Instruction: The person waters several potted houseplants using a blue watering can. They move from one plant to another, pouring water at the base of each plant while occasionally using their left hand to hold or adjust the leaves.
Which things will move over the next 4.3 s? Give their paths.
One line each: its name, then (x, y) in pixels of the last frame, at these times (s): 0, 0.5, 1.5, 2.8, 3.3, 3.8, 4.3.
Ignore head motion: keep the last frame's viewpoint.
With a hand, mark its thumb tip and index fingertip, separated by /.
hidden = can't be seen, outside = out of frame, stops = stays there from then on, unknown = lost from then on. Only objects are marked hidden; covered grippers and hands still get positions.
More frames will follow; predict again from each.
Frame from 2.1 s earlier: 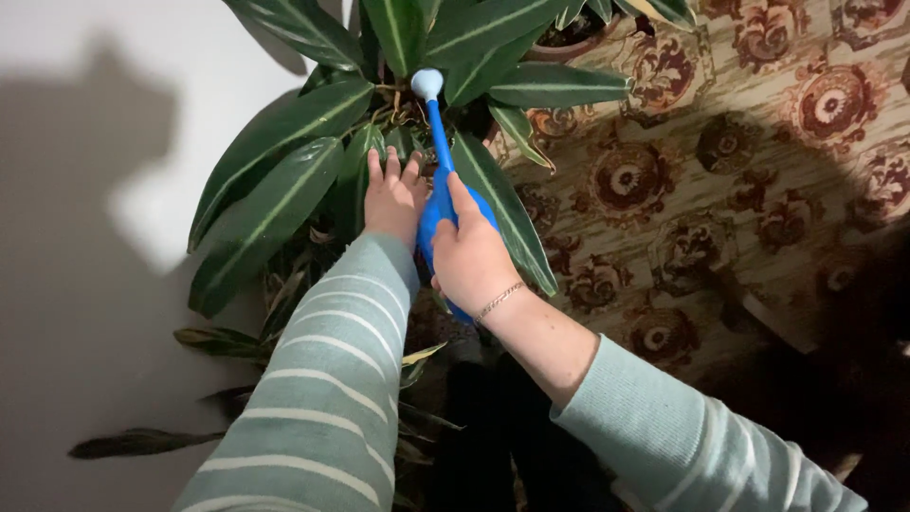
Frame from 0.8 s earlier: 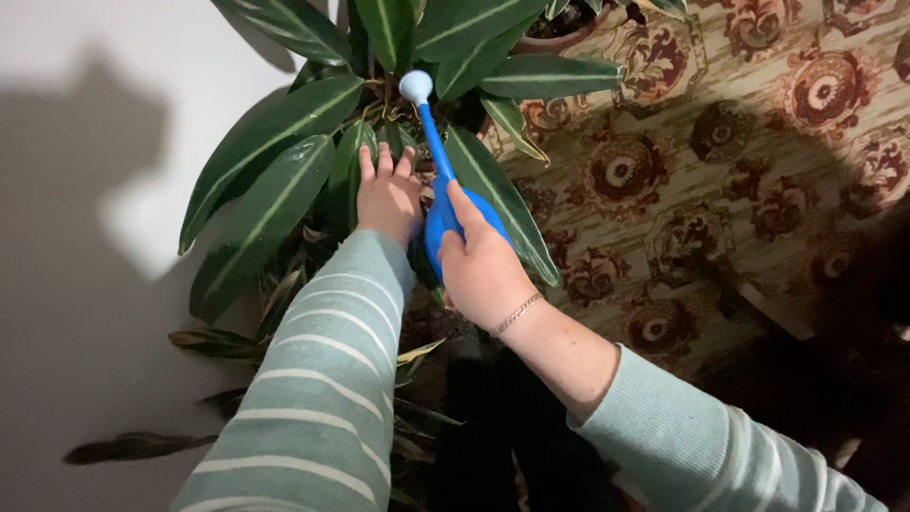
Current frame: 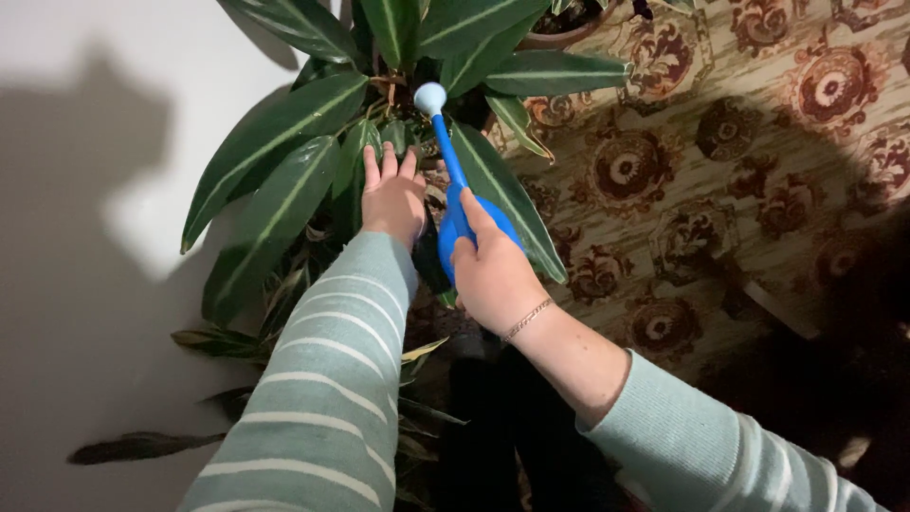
blue watering can: (475, 239) (473, 256) (462, 226) (473, 230) (475, 233) (455, 207) (455, 183)
left hand: (415, 192)/(416, 177) (417, 210)/(415, 176) (421, 189)/(416, 170) (419, 193)/(418, 172) (403, 134)/(392, 68) (393, 136)/(360, 119) (385, 146)/(364, 125)
right hand: (463, 247)/(463, 203) (465, 268)/(460, 224) (453, 224)/(451, 180) (464, 224)/(463, 182) (477, 230)/(469, 177) (442, 214)/(426, 161) (427, 188)/(418, 136)

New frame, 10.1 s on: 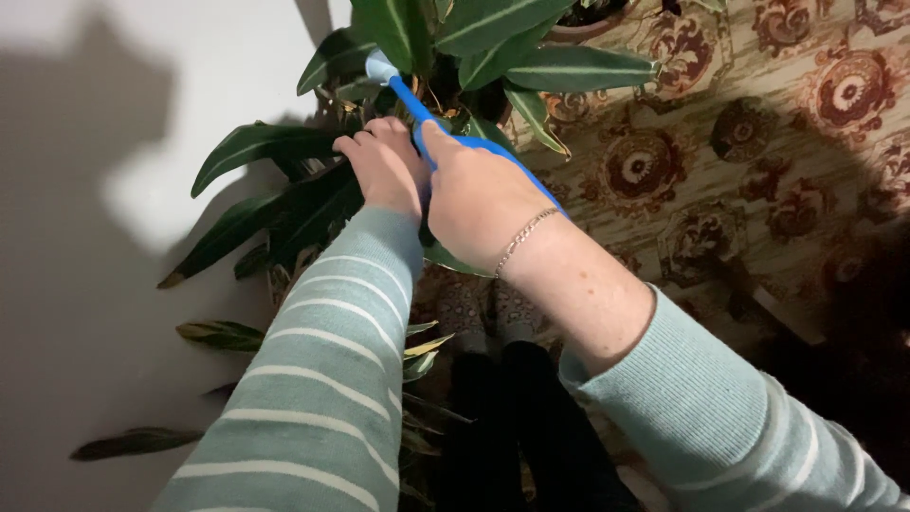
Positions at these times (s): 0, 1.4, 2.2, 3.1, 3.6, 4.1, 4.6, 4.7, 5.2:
blue watering can: (469, 178) (462, 161) (485, 190) (589, 198) (722, 144) (675, 154) (652, 149) (641, 145) (631, 118)
left hand: (408, 144)/(381, 128) (400, 146)/(383, 128) (400, 156)/(386, 123) (486, 153)/(473, 103) (564, 135)/(560, 108) (584, 89)/(585, 69) (545, 36)/outside (543, 34)/outside (521, 40)/outside
right hand: (437, 179)/(424, 129) (434, 161)/(426, 110) (463, 181)/(451, 134) (619, 226)/(606, 236) (723, 182)/(704, 186) (701, 167)/(678, 175) (661, 152)/(649, 164) (655, 140)/(644, 149) (637, 89)/(627, 88)

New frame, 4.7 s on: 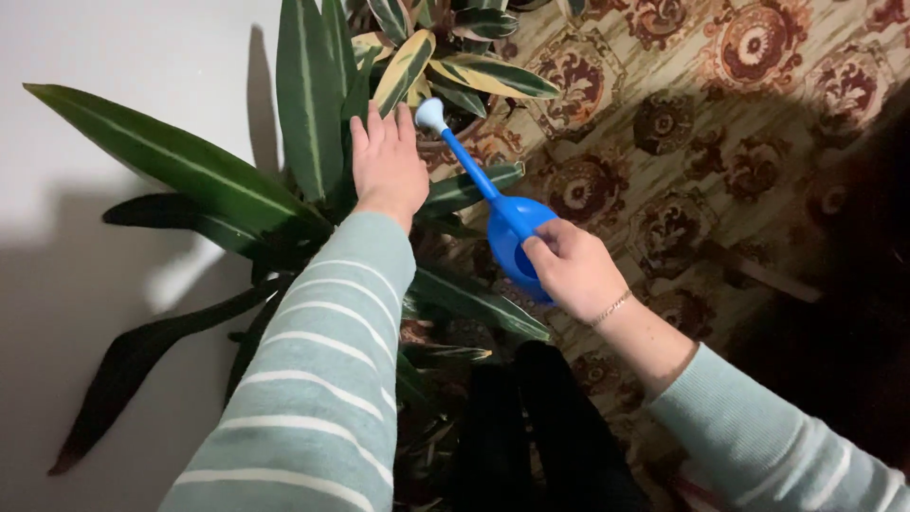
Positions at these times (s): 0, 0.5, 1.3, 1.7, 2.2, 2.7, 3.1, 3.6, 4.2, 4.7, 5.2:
blue watering can: (525, 242) (506, 226) (477, 209) (497, 201) (482, 204) (497, 202) (475, 199) (492, 189) (473, 181) (484, 193) (465, 198)
left hand: (422, 160)/(399, 108) (406, 173)/(389, 117) (415, 178)/(407, 143) (422, 173)/(415, 117) (402, 140)/(388, 73) (394, 146)/(384, 77) (415, 156)/(408, 97) (391, 164)/(383, 109) (392, 159)/(370, 100) (385, 159)/(362, 104) (389, 152)/(363, 108)
right hand: (529, 243)/(534, 236) (495, 210)/(497, 196) (468, 176)/(460, 146) (487, 166)/(481, 137) (471, 167)/(465, 135) (484, 157)/(478, 122) (465, 147)/(454, 116) (481, 130)/(474, 94) (459, 116)/(443, 80) (471, 137)/(460, 104) (447, 141)/(437, 109)

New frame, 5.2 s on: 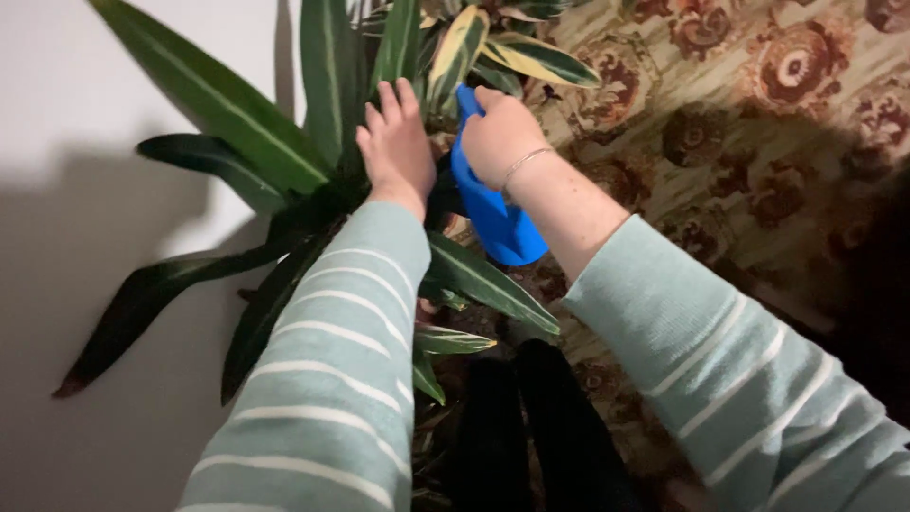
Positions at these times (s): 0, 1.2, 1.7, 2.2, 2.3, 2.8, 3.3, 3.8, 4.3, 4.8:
blue watering can: (495, 181) (505, 202) (503, 183) (520, 210) (517, 206) (517, 195) (547, 183) (550, 165) (516, 203) (528, 197)
left hand: (419, 130)/(400, 81) (421, 152)/(392, 85) (413, 152)/(388, 87) (415, 142)/(390, 91) (403, 141)/(390, 92) (403, 152)/(386, 93) (417, 152)/(389, 93) (408, 151)/(391, 94) (419, 144)/(393, 95) (411, 152)/(393, 97)
right hand: (486, 118)/(477, 87) (502, 147)/(496, 110) (506, 129)/(498, 92) (522, 160)/(498, 123) (516, 157)/(495, 119) (518, 146)/(504, 104) (563, 135)/(551, 93) (567, 113)/(558, 69) (519, 156)/(508, 122) (532, 151)/(520, 115)

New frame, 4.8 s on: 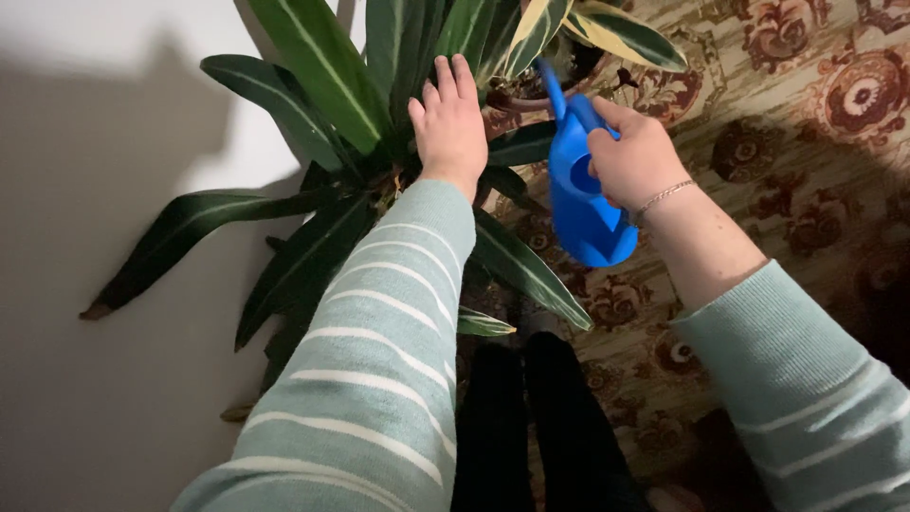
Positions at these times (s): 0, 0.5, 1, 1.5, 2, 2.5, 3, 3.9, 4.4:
blue watering can: (589, 185) (570, 193) (584, 197) (596, 190) (609, 191) (600, 194) (597, 199) (594, 208) (673, 186)
left hand: (462, 120)/(455, 57) (461, 119)/(456, 59) (476, 120)/(455, 57) (467, 119)/(455, 60) (460, 123)/(457, 61) (469, 120)/(460, 61) (475, 116)/(459, 61) (492, 138)/(491, 112) (528, 190)/(516, 185)
right hand: (606, 136)/(595, 96) (574, 148)/(571, 118) (590, 148)/(584, 117) (607, 135)/(586, 103) (626, 138)/(612, 98) (616, 153)/(602, 113) (607, 153)/(595, 118) (607, 202)/(610, 154) (714, 194)/(737, 129)

